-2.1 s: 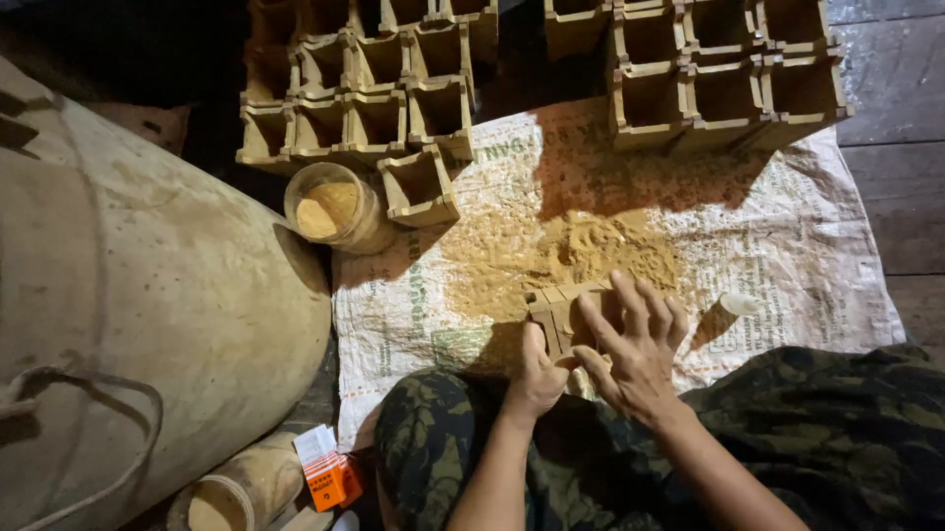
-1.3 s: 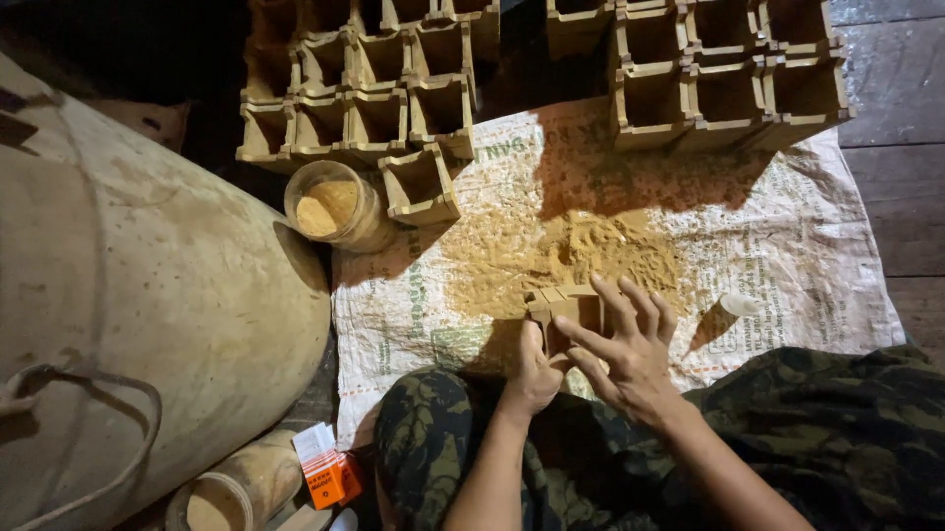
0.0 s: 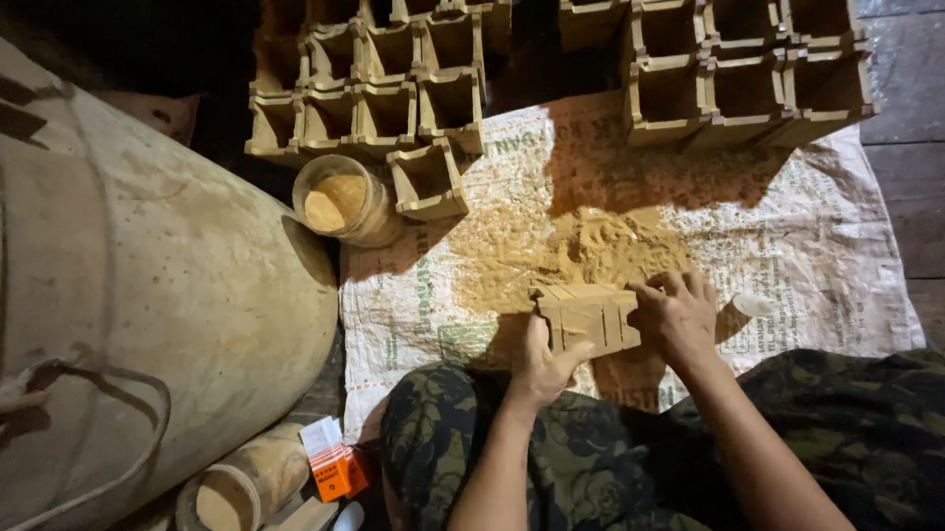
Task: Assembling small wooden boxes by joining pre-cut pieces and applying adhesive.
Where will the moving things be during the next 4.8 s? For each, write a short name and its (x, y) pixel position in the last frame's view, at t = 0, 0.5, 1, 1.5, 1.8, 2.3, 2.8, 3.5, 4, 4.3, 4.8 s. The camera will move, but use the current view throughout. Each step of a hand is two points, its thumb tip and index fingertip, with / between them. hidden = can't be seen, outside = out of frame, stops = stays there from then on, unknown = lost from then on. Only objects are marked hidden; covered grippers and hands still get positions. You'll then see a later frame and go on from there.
left hand: (590, 343)/(564, 302) (591, 358)/(574, 326) (587, 355)/(586, 335) (575, 362)/(545, 319) (573, 356)/(566, 308) (596, 374)/(589, 343) (580, 377)/(588, 324) (587, 370)/(570, 316) (607, 360)/(590, 320) (592, 371)/(588, 328) (600, 368)/(598, 322)
right hand: (631, 315)/(631, 288) (624, 298)/(622, 296) (573, 313)/(576, 294) (634, 313)/(637, 307) (629, 309)/(638, 278) (576, 331)/(579, 291) (578, 300)/(577, 279) (643, 311)/(649, 311) (582, 315)/(584, 310) (587, 298)/(589, 290) (575, 306)/(581, 295)

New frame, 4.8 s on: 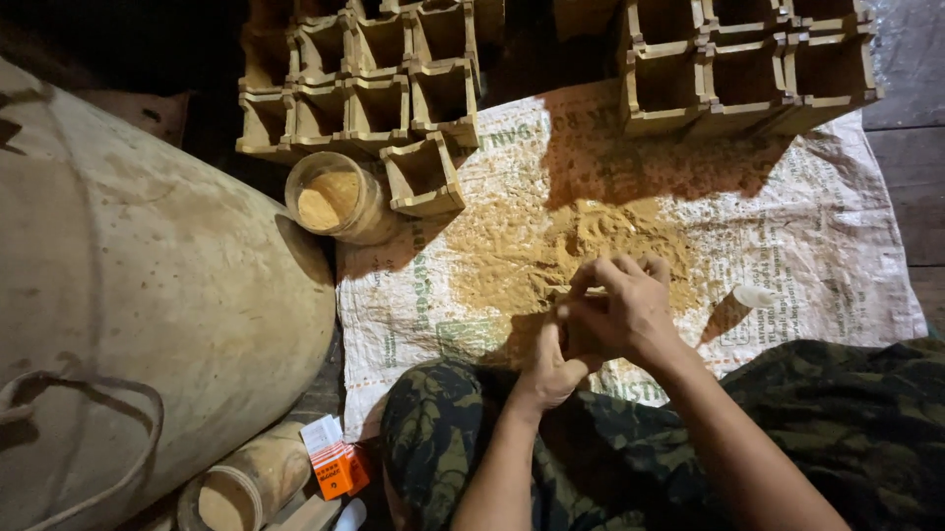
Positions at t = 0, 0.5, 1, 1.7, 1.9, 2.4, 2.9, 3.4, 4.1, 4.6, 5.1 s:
left hand: (600, 364)/(597, 317) (580, 361)/(571, 324) (575, 353)/(560, 310) (589, 363)/(568, 312) (590, 362)/(571, 313) (584, 349)/(572, 304) (593, 355)/(580, 308) (587, 350)/(573, 313) (585, 358)/(565, 319) (582, 355)/(566, 321) (599, 354)/(581, 325)
right hand: (573, 301)/(579, 290) (647, 282)/(649, 273) (645, 297)/(645, 268) (609, 311)/(636, 268) (603, 310)/(638, 261) (591, 358)/(588, 309) (590, 344)/(587, 312) (589, 339)/(584, 310) (629, 321)/(611, 306) (645, 310)/(645, 320) (595, 295)/(598, 300)

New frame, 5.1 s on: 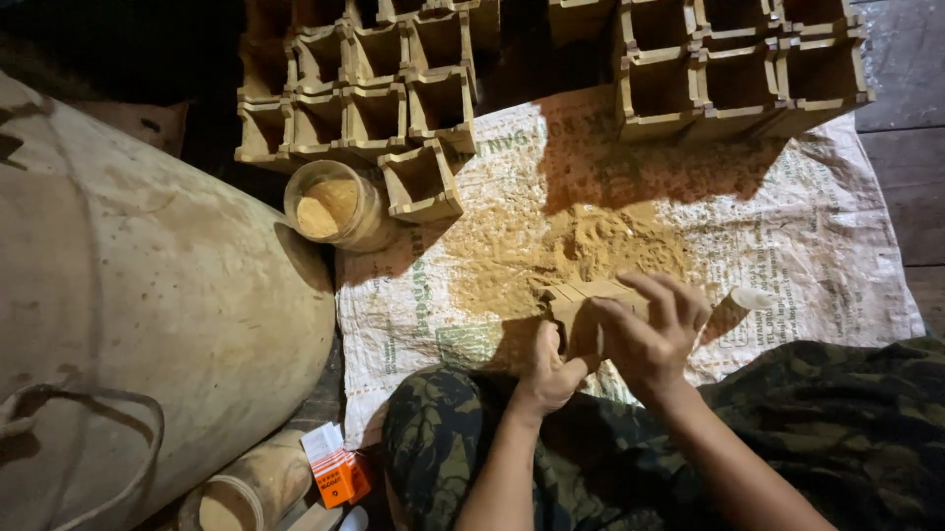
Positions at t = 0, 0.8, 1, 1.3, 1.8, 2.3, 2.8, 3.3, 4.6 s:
left hand: (599, 358)/(581, 329) (602, 352)/(559, 308) (573, 365)/(570, 327) (577, 359)/(575, 322) (582, 362)/(577, 326) (584, 369)/(578, 335) (582, 361)/(566, 340) (587, 366)/(572, 343) (582, 359)/(566, 335)
right hand: (595, 299)/(598, 304) (591, 338)/(594, 310) (592, 337)/(595, 309) (588, 341)/(583, 321) (585, 339)/(578, 315) (619, 285)/(611, 269) (645, 319)/(644, 319) (593, 314)/(602, 309) (687, 304)/(694, 312)

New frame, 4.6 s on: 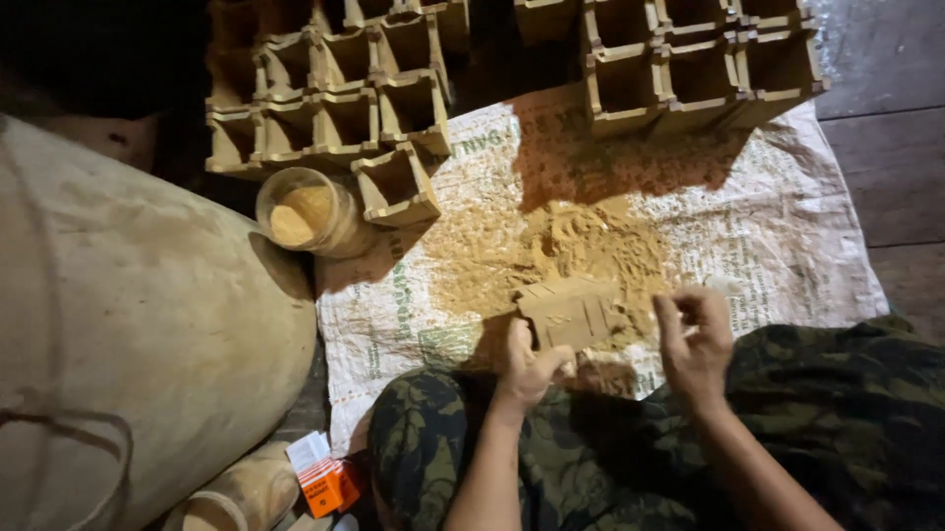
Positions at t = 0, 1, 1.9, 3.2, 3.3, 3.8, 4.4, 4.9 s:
small white glue bottle: (721, 291) (629, 302) (562, 330) (564, 331) (566, 330) (578, 327) (591, 321) (603, 318)
left hand: (564, 352)/(547, 329) (563, 354)/(542, 321) (569, 341)/(553, 322) (576, 336)/(559, 313) (574, 329)/(562, 305) (580, 343)/(559, 313) (572, 342)/(545, 312) (573, 351)/(560, 311)
right hand: (661, 293)/(669, 300) (612, 308)/(632, 292) (576, 335)/(567, 323) (563, 337)/(566, 316) (567, 337)/(570, 318) (580, 331)/(581, 315) (589, 322)/(594, 312) (607, 318)/(605, 314)

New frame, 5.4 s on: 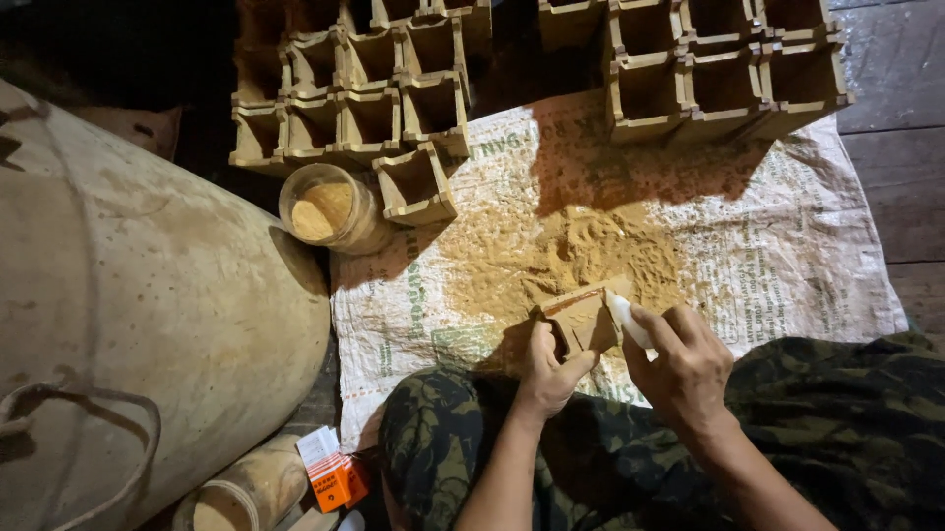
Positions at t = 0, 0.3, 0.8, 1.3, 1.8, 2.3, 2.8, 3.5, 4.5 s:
small grooved wooden box: (588, 317) (587, 319) (588, 318) (560, 310) (499, 275) (477, 274) (450, 296) (455, 304) (503, 310)
small white glue bottle: (632, 322) (647, 318) (681, 312) (748, 313) (724, 307) (715, 305) (654, 311) stops
left hand: (592, 357)/(576, 316) (575, 363)/(559, 328) (591, 358)/(567, 313) (583, 350)/(550, 311) (519, 323)/(520, 304) (510, 309)/(485, 294) (468, 324)/(441, 304) (427, 322)/(436, 324) (440, 294)/(479, 300)
right hand: (632, 319)/(634, 319) (640, 317)/(641, 316) (659, 312)/(663, 307) (687, 308)/(708, 299) (689, 305)/(702, 294) (686, 308)/(704, 286) (612, 395)/(618, 361) (591, 347)/(589, 324) (578, 303)/(582, 305)

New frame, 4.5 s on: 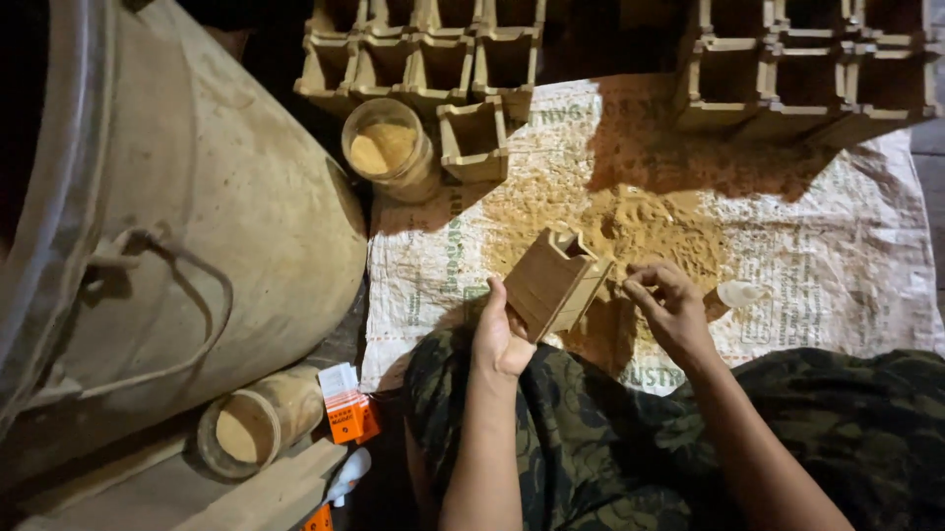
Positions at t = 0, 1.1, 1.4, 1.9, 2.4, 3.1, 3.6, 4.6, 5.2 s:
small grooved wooden box: (554, 282) (571, 287) (570, 292) (591, 284) (593, 298) (568, 278) (572, 274) (578, 273) (580, 275)
left hand: (493, 261)/(528, 271) (511, 278)/(523, 317) (521, 282)/(527, 312) (566, 309)/(566, 292) (495, 297)/(545, 306) (539, 287)/(535, 293) (551, 284)/(549, 284) (561, 287)/(559, 296) (556, 289)/(559, 293)
right hand: (623, 284)/(627, 286) (613, 283)/(610, 292) (618, 282)/(613, 291) (643, 256)/(642, 269) (630, 259)/(633, 272) (633, 285)/(636, 285) (611, 289)/(621, 281) (610, 293)/(623, 278) (620, 301)/(630, 279)

